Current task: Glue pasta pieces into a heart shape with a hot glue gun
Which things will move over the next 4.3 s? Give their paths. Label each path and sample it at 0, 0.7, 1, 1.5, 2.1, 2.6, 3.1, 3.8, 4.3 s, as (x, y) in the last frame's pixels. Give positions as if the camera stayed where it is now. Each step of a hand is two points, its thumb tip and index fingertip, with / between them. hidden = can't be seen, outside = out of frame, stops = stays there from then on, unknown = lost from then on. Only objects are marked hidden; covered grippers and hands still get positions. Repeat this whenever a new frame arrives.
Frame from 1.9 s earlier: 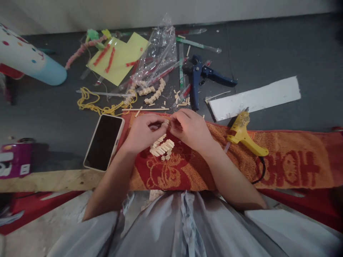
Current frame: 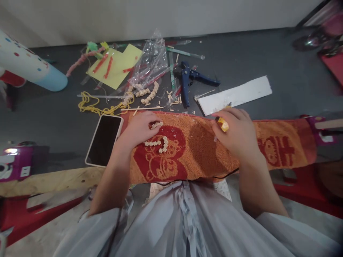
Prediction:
yellow hot glue gun: (223, 123) (227, 123) (233, 120) (266, 122) (197, 132) (193, 130) stops
left hand: (159, 126)/(161, 124) (162, 125)/(161, 121) (160, 126)/(161, 122) (160, 125)/(160, 122) (159, 119)/(159, 117) stops
right hand: (214, 122)/(210, 117) (227, 132)/(233, 120) (231, 128)/(234, 125) (257, 123)/(246, 126) (191, 138)/(188, 143) (187, 137)/(186, 143) stops

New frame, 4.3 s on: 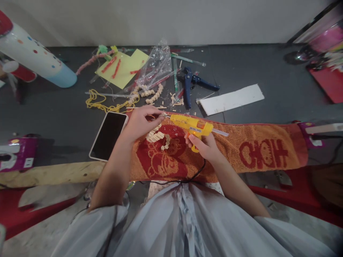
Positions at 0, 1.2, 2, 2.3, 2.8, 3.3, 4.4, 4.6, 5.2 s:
yellow hot glue gun: (195, 128) (212, 123) stops
long curved chain of glued pasta: (154, 134) (153, 138) (153, 140) (153, 141) (152, 140) (153, 140) stops
short arc of glued pasta: (168, 141) (168, 141) (168, 141) (169, 139) (168, 131) (168, 131) (169, 132) (168, 132) (168, 129)
left hand: (163, 117)/(164, 115) (162, 123)/(163, 122) (160, 129)/(164, 127) (158, 128)/(162, 127) (159, 127)/(162, 126) (161, 127)/(163, 128) unknown
right hand: (189, 134)/(187, 140) (214, 133)/(218, 122) (166, 149)/(169, 137) (168, 146)/(170, 135) (169, 140)/(168, 127) (170, 139)/(167, 129) (169, 141)/(170, 132) (169, 141)/(170, 130) (168, 138)/(170, 127)

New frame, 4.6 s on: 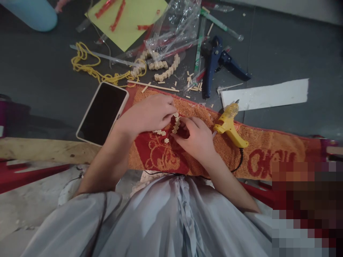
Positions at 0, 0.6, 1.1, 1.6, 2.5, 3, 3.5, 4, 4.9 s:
long curved chain of glued pasta: (159, 131) (158, 130) (180, 118) (189, 103) (152, 122) (151, 118) (142, 112) stops
short arc of glued pasta: (176, 124) (178, 120) (194, 103) (201, 109) (170, 114) (167, 111) stops
left hand: (170, 116)/(169, 121) (171, 112)/(173, 116) (176, 103)/(194, 89) (176, 110)/(193, 97) (165, 106)/(163, 111) (156, 102)/(163, 100) (149, 128)/(132, 96) (154, 125)/(139, 102) (153, 126)/(139, 103)
right hand: (174, 133)/(178, 120) (174, 130)/(179, 116) (187, 119)/(194, 102) (198, 117)/(202, 109) (190, 114)/(185, 112) (176, 119)/(178, 111) (166, 124)/(166, 100) (164, 123)/(166, 102) (163, 123)/(166, 102)

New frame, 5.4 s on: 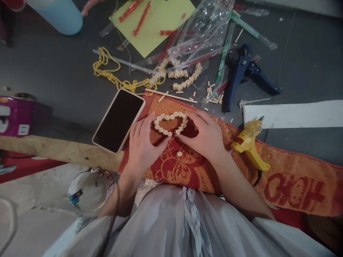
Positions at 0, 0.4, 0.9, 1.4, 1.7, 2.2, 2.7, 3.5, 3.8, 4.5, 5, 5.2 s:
small flower-shaped pasta piece: (179, 153) (179, 153) (179, 153) (179, 153) (179, 153) (179, 153) (178, 154) (174, 141) (173, 142) (176, 140) (176, 137) (174, 135)
left hand: (168, 137)/(156, 114) (168, 137)/(157, 114) (168, 137)/(156, 114) (168, 136)/(157, 114) (168, 137)/(156, 113) (168, 137)/(157, 114) (168, 138)/(156, 114) (168, 137)/(157, 115) (169, 138)/(157, 115) (166, 139)/(163, 117) (166, 140)/(172, 128) (166, 139)/(171, 130)
right hand: (178, 133)/(183, 114) (179, 133)/(183, 113) (179, 133)/(184, 113) (178, 133)/(183, 113) (183, 133)/(187, 110) (184, 157)/(184, 149) (180, 155)/(180, 152) (175, 145)/(176, 142) (174, 142)/(175, 141) (180, 142)/(176, 139) (182, 138)/(176, 135) (180, 137)/(174, 134)

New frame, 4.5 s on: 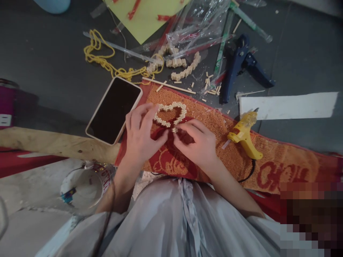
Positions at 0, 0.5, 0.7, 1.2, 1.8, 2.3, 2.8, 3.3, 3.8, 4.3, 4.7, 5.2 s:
yellow hot glue gun: (244, 133) (244, 133) (244, 133) (244, 133) (244, 133) (244, 133) (244, 133) (244, 133) (244, 133) (243, 132) (252, 131) (296, 141)
long curved chain of glued pasta: (158, 116) (156, 114) (156, 114) (156, 114) (155, 114) (155, 114) (155, 114) (155, 114) (156, 113) (160, 110) stops
short arc of glued pasta: (182, 114) (182, 108) (180, 107) (180, 107) (180, 107) (179, 106) (179, 106) (181, 107) (183, 113) stops
left hand: (164, 130)/(161, 107) (164, 131)/(170, 119) (164, 130)/(169, 121) (164, 129)/(169, 122) (164, 129)/(169, 121) stops
right hand: (178, 133)/(174, 129) (180, 128)/(174, 126) (178, 127)/(172, 125) (176, 127)/(170, 126) (177, 127)/(169, 122) (175, 126)/(171, 126) (175, 126)/(171, 127) (177, 128)/(173, 130) (195, 131)/(190, 129) (243, 145)/(251, 134) (248, 144)/(247, 137) (294, 148)/(268, 141)

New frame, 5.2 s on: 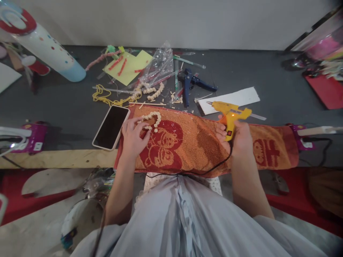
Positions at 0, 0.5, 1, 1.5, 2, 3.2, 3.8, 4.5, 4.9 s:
yellow hot glue gun: (230, 116) (180, 129) (175, 129) (175, 129) (175, 129) (175, 129) (175, 127) (222, 113) (205, 121)
right hand: (230, 120)/(218, 122) (176, 133)/(177, 141) (171, 131)/(173, 142) (171, 131)/(174, 143) (171, 131)/(174, 142) (170, 133)/(172, 142) (172, 130)/(174, 141) (215, 120)/(214, 125) (197, 131)/(205, 120)

